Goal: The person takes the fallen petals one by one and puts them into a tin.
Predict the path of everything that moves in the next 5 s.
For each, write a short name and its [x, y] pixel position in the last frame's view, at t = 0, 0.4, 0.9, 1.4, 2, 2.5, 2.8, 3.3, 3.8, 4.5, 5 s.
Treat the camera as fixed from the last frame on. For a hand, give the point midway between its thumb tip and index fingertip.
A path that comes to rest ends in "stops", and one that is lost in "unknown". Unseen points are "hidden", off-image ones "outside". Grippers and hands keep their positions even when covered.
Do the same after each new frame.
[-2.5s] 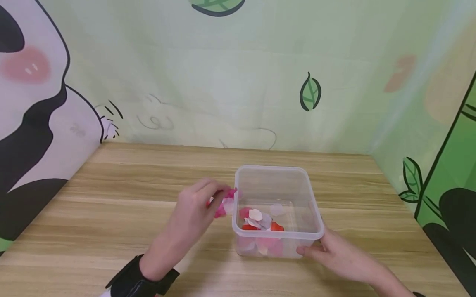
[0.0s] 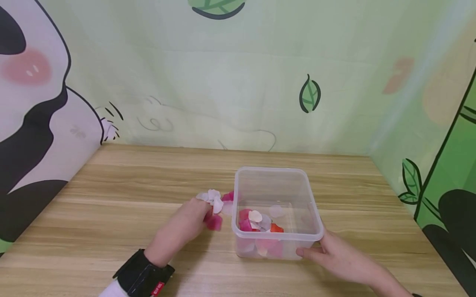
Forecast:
magenta petal: [207, 216] [206, 219] hidden hidden [239, 196] [284, 201] [284, 207] stops
magenta petal: [215, 223] [215, 223] [215, 223] [215, 223] [215, 223] [215, 223] [215, 223] [219, 225] [218, 230] [222, 206] [233, 199]
left hand: [207, 214] [204, 215] [203, 212] [217, 202] [234, 196] [234, 197] [222, 205] [218, 223] [218, 224] [221, 205] [230, 196]

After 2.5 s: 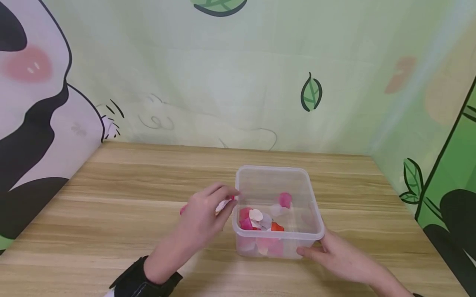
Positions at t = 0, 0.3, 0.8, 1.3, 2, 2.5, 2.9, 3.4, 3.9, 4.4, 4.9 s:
magenta petal: [218, 223] [218, 223] [220, 224] [219, 228] [223, 204] [234, 198] [249, 199] [247, 206] stops
left hand: [235, 196] [223, 204] [219, 222] [218, 223] [222, 203] [231, 194] [242, 200] [219, 187] [191, 200] [189, 206] [189, 206]

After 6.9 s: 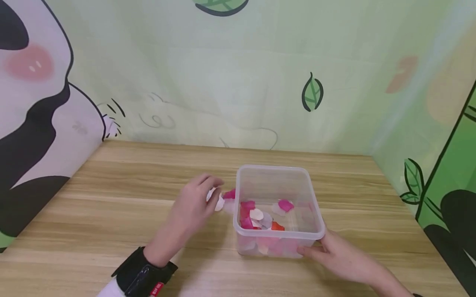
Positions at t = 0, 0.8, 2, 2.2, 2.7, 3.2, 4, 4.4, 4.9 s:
red petal: hidden [205, 210] hidden hidden [244, 200] [254, 217] stops
red petal: [212, 211] [212, 211] [212, 211] [212, 211] hidden hidden [214, 217] [212, 222] [207, 232]
left hand: [221, 185] [205, 209] [224, 196] [228, 192] [241, 198] [241, 197] [213, 212] [211, 218] [208, 219]

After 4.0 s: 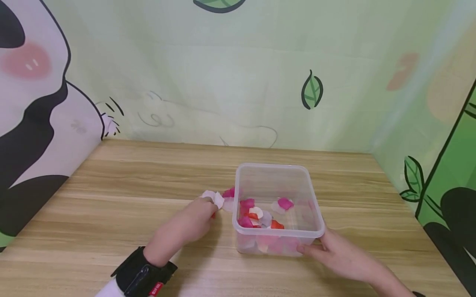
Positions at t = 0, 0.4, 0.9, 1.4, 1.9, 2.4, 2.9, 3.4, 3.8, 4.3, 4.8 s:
red petal: [213, 216] [211, 220] [207, 231] [216, 219] [226, 206] [237, 191] [248, 216] stops
left hand: [213, 211] [210, 217] [208, 218] [209, 215] [223, 196] [235, 194] [243, 200] [218, 189] [202, 205] [199, 211] [201, 210]

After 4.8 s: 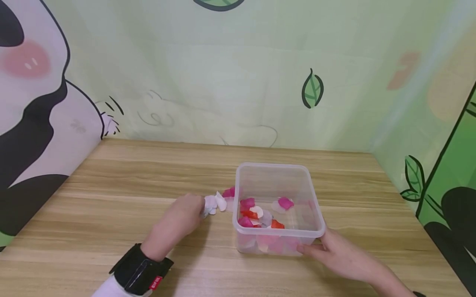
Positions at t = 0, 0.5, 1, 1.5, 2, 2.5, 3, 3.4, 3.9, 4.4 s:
white petal: [206, 208] [208, 206] [212, 205] [223, 190] [239, 197] [246, 232] stops
pale lilac petal: [211, 201] [211, 201] [211, 201] [211, 201] [211, 201] [211, 201] [211, 201] [211, 201] [211, 214] [210, 218]
left hand: [201, 210] [203, 205] [209, 197] [219, 185] [233, 191] [230, 187] [210, 200] [205, 209] [202, 217] [201, 216]

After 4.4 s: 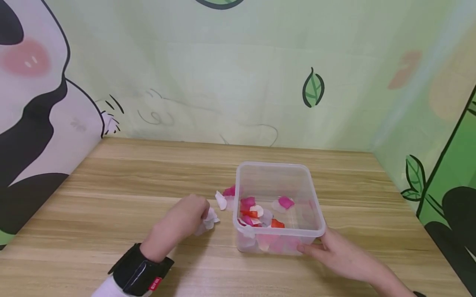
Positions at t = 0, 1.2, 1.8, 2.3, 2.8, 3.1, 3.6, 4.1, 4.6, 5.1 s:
pale lilac petal: [210, 217] [229, 192] hidden hidden hidden hidden hidden hidden hidden hidden
white petal: [213, 220] [213, 220] [213, 220] [213, 220] [216, 215] [214, 216] [215, 214] [221, 196] [243, 194] [254, 220]
left hand: [201, 215] [224, 185] [240, 194] [219, 203] [214, 214] [211, 214] [210, 213] [220, 194] [239, 193] [239, 190]

